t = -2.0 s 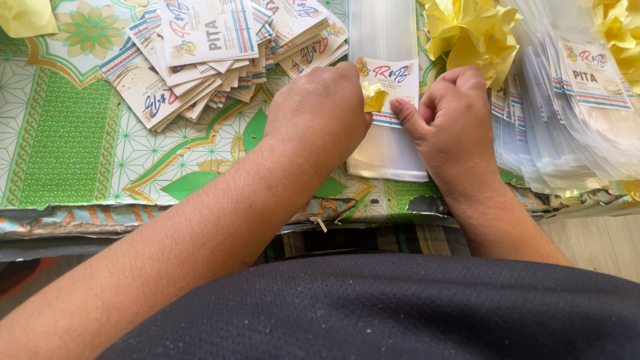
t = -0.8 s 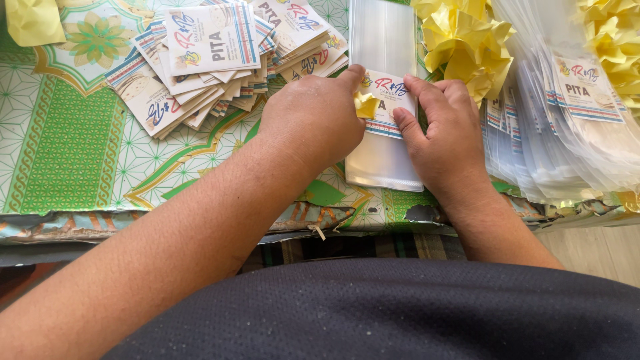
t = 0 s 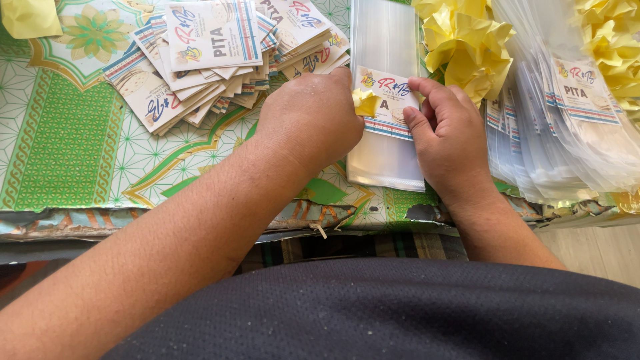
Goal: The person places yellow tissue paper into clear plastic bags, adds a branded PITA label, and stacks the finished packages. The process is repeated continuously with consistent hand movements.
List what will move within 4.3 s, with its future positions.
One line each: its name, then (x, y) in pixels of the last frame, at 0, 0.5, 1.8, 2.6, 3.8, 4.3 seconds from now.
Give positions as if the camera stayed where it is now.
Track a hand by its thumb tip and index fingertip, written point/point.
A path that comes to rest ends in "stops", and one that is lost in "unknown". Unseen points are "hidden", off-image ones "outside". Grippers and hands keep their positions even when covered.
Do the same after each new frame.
clear plastic bag with PITA label: (387, 101) (390, 102) (400, 102) (410, 98) (482, 54) (588, 65)
left hand: (351, 122)/(336, 97) (342, 119)/(337, 96) (349, 118)/(338, 92) (358, 114)/(346, 73) (354, 115)/(352, 79) (353, 116)/(355, 77)
right hand: (407, 114)/(413, 85) (416, 109)/(421, 84) (433, 103)/(434, 84) (427, 105)/(441, 84) (528, 68)/(525, 68) (585, 63)/(589, 52)

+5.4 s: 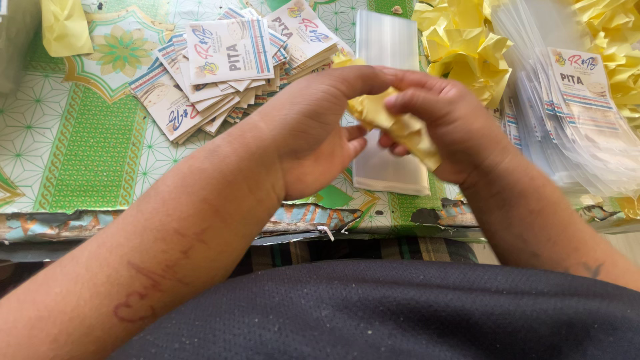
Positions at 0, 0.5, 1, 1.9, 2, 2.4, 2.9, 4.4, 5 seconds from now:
PITA sticker label: (229, 50) (246, 44) (255, 57) (367, 102) (367, 106) (368, 114) (371, 119) (395, 75) (391, 72)
left hand: (388, 68)/(399, 78) (270, 103)/(277, 43) (273, 93)/(271, 48) (357, 108)/(340, 103) (352, 113)/(333, 112) (355, 136)/(357, 96) (359, 139)/(363, 94) (411, 135)/(394, 133) (407, 135)/(393, 130)

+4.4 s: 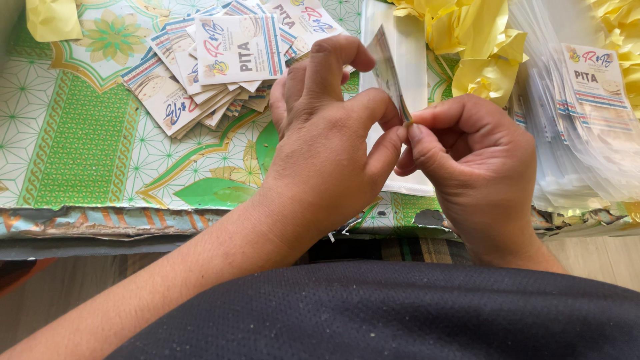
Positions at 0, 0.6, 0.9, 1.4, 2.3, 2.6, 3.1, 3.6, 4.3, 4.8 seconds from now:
PITA sticker label: (388, 75) (383, 72) (385, 93) (392, 135) (417, 93) (422, 108) (450, 83) (454, 85) (435, 131) (405, 116)
yellow backing paper: hidden hidden (415, 124) (404, 94) (386, 102) (356, 109) (324, 89) (323, 106) hidden hidden
left hand: (404, 136)/(387, 133) (400, 136)/(386, 130) (408, 147)/(388, 139) (403, 127)/(389, 120) (362, 100)/(355, 108) (344, 94)/(338, 75) (372, 88)/(339, 67) (359, 112)/(329, 101) (341, 51)/(349, 94) (413, 128)/(388, 120)
right hand: (414, 130)/(416, 123) (408, 132)/(410, 125) (424, 124)/(420, 120) (407, 138)/(413, 120) (456, 120)/(439, 100) (475, 112)/(456, 89) (486, 103)/(469, 86) (485, 104)/(469, 89) (438, 130)/(479, 102) (392, 156)/(431, 113)

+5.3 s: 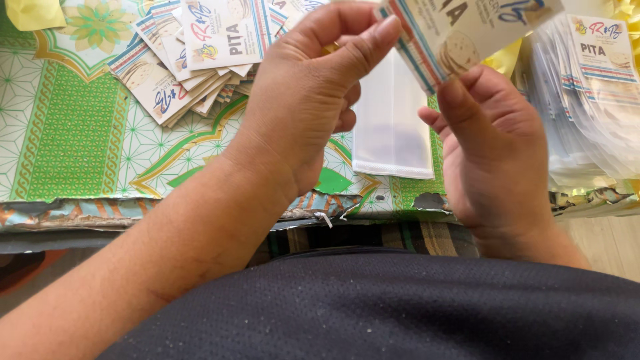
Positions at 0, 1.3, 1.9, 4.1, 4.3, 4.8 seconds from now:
PITA sticker label: (468, 25) (394, 86) (392, 87) hidden (608, 62) (608, 62)
PITA sticker label: (226, 33) (226, 33) (226, 33) (226, 33) (226, 33) (248, 32)
left hand: (382, 27)/(381, 39) (370, 107)/(349, 100) (370, 112)/(346, 98) (407, 90)/(358, 14) (401, 77)/(362, 25) (229, 62)/(228, 15)
right hand: (465, 84)/(449, 67) (406, 106)/(432, 117) (405, 106)/(444, 75) (479, 89)/(497, 36) (380, 125)/(382, 89) outside

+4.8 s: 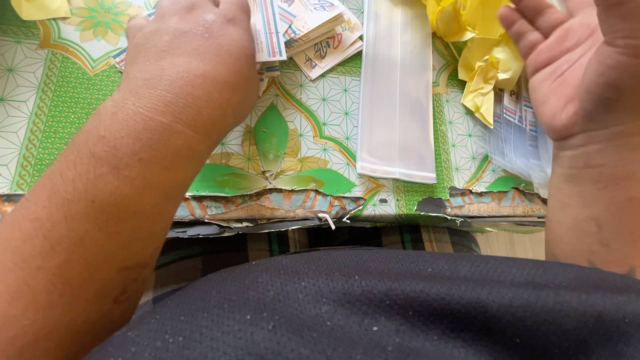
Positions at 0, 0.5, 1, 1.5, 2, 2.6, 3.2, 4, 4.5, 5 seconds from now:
PITA sticker label: (255, 30) (320, 59) (405, 98) (388, 100) (388, 107) (388, 128) (390, 131) (420, 134) (395, 167) (395, 155)
right hand: outside (430, 92)/(421, 50) (434, 103)/(432, 97) (462, 90)/(451, 89) (455, 98)/(439, 91) (437, 110)/(439, 112) (430, 126)/(426, 123) (453, 117)/(434, 123) (465, 116)/(437, 121) (468, 114)/(443, 106)

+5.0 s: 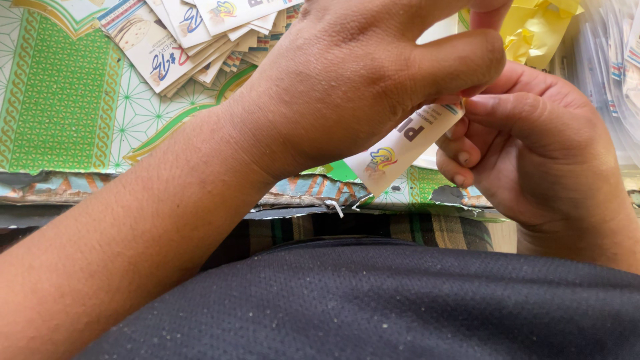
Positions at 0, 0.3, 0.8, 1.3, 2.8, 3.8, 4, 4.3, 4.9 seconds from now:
PITA sticker label: (402, 142) (405, 145) (414, 140) (374, 149) (426, 100) (399, 106) (395, 107) (395, 96) (398, 108)
yellow backing paper: hidden hidden hidden hidden (451, 91) (442, 107) (442, 109) (431, 112) (457, 107)
left hand: (422, 87)/(449, 70) (430, 87)/(470, 60) (433, 75)/(428, 60) (407, 92)/(395, 82) (399, 94)/(374, 79) (379, 72)/(365, 41) (379, 72)/(380, 33) (388, 74)/(369, 82) (379, 71)/(349, 95)
right hand: (480, 100)/(453, 91) (478, 100)/(450, 90) (447, 90)/(476, 73) (406, 106)/(430, 93) (459, 87)/(438, 61) (453, 77)/(435, 62) (446, 83)/(442, 71) (443, 86)/(446, 77) (450, 85)/(465, 80)

